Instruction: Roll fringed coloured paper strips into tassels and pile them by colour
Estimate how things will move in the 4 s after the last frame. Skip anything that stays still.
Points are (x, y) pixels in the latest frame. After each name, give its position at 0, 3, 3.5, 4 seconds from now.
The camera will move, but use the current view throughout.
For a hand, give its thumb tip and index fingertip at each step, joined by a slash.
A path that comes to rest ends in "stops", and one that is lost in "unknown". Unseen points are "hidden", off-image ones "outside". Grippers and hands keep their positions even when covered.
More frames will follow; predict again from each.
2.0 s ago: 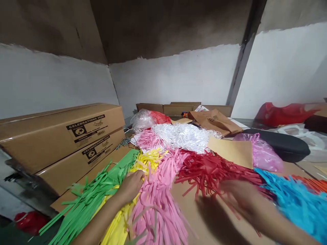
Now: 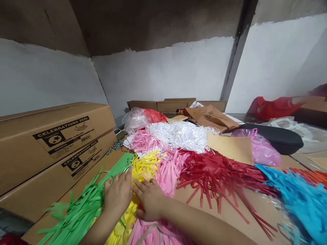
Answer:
yellow fringed paper strip: (132, 193) outside outside outside
right hand: (133, 216)/(131, 186) outside outside outside

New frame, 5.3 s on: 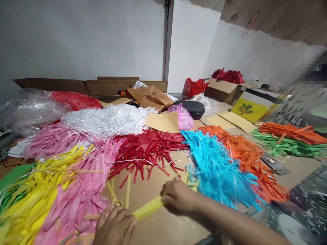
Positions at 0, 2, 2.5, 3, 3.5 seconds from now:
yellow fringed paper strip: (148, 208) (149, 206) (152, 203) stops
left hand: (134, 220)/(135, 224) (132, 210)/(135, 216) (145, 209)/(147, 209) (145, 206)/(149, 212) (136, 210)/(144, 211)
right hand: (162, 202)/(164, 203) (161, 197)/(163, 196) (158, 199)/(161, 198) (152, 200)/(155, 196) (160, 198)/(160, 197)

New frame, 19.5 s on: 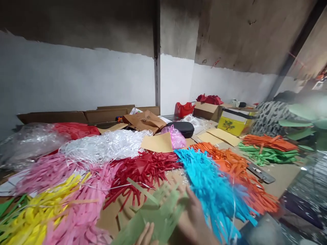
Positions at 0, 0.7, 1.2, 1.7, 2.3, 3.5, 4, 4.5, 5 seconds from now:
green fringed paper strip: (152, 219) (158, 234) (154, 237) (153, 239) (155, 237) (152, 230) (156, 225) (153, 226) (151, 228)
right hand: (187, 179)/(171, 173) outside (162, 222)/(159, 223) (161, 215)/(160, 216) (168, 242)/(161, 229) (165, 220)/(166, 219) (170, 205)/(166, 201) (156, 224)/(156, 220) (163, 216)/(163, 215)

